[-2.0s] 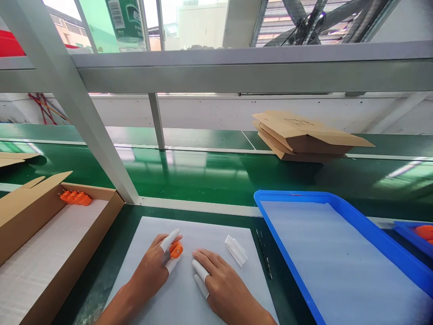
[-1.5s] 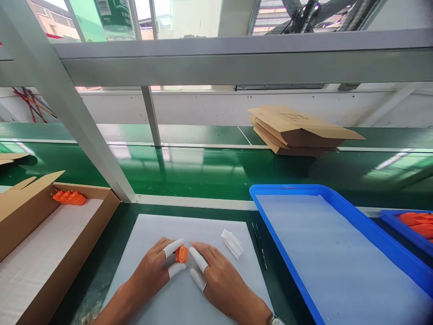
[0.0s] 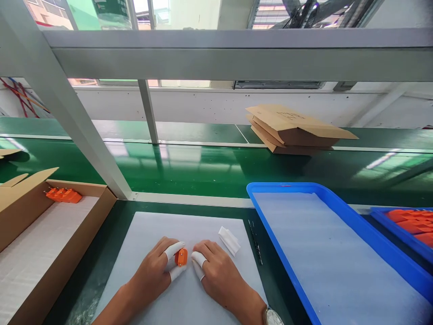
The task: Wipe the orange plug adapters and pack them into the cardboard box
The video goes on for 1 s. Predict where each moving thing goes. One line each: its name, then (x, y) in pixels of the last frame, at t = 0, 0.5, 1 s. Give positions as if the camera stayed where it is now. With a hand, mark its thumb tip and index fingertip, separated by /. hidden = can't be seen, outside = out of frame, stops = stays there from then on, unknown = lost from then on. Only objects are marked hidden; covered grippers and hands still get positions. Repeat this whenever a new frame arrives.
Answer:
orange plug adapter: (181, 257) (164, 236) (152, 224)
left hand: (180, 260)/(188, 244) (162, 239)/(168, 225) (147, 225)/(150, 210)

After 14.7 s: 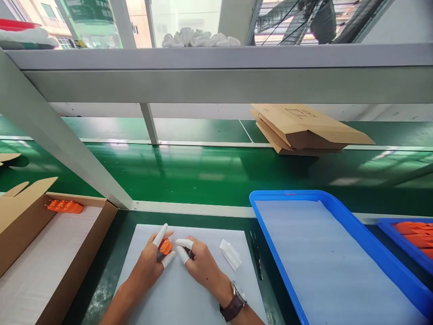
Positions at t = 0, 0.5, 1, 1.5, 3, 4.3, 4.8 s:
orange plug adapter: (166, 246) (169, 249) (171, 248) (172, 248) (155, 232) hidden (168, 243)
left hand: (170, 250)/(168, 226) (168, 256)/(173, 231) (170, 255)/(171, 228) (173, 256)/(173, 232) (151, 229)/(156, 220) unknown
right hand: (184, 251)/(174, 247) (182, 248)/(175, 249) (182, 250)/(173, 245) (182, 251)/(173, 245) (185, 249)/(179, 238) (180, 272)/(184, 271) (182, 263)/(180, 263)

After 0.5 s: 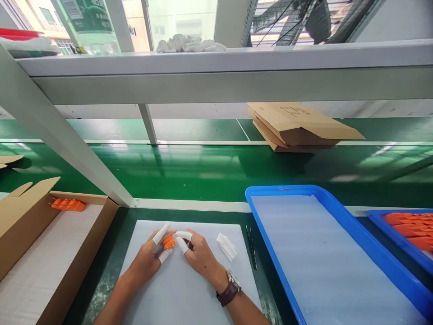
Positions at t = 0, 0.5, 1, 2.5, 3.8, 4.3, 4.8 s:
orange plug adapter: (168, 242) (170, 241) (171, 241) (154, 225) hidden (167, 236) (161, 239)
left hand: (168, 247)/(172, 225) (169, 247)/(170, 222) (172, 248)/(172, 225) (151, 222)/(156, 215) unknown
right hand: (181, 240)/(173, 241) (180, 242)/(172, 238) (180, 242)/(172, 237) (183, 240)/(177, 231) (178, 262)/(183, 261) (180, 254)/(178, 255) (183, 255)/(175, 255)

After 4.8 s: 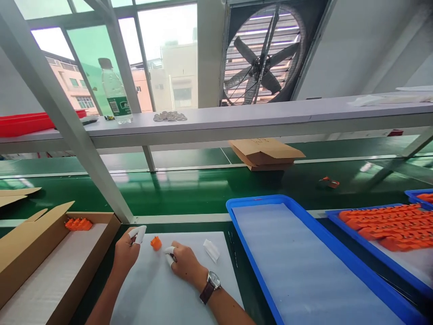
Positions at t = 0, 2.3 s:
left hand: (144, 233)/(145, 230) (145, 241)/(145, 231)
right hand: (174, 258)/(167, 259) outside

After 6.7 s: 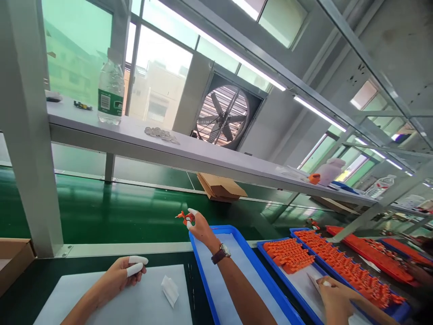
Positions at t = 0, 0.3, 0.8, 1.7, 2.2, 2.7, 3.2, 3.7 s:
orange plug adapter with wires: (186, 218) (169, 249) (136, 273) (142, 286) (136, 292) (135, 297) (133, 297) (131, 305)
left hand: (146, 264)/(147, 267) (149, 273)/(151, 266) (139, 277)/(146, 273) (135, 288)/(143, 273) (136, 301)/(142, 281) (132, 298)/(138, 286) (129, 307)/(139, 286) (128, 313)/(136, 296)
right hand: (188, 217)/(189, 209) (177, 258)/(173, 236) (147, 288)/(147, 265) (144, 291)/(141, 282) (148, 295)/(139, 288) (141, 299)/(138, 290) (144, 298)/(139, 290) (139, 308)/(133, 298)

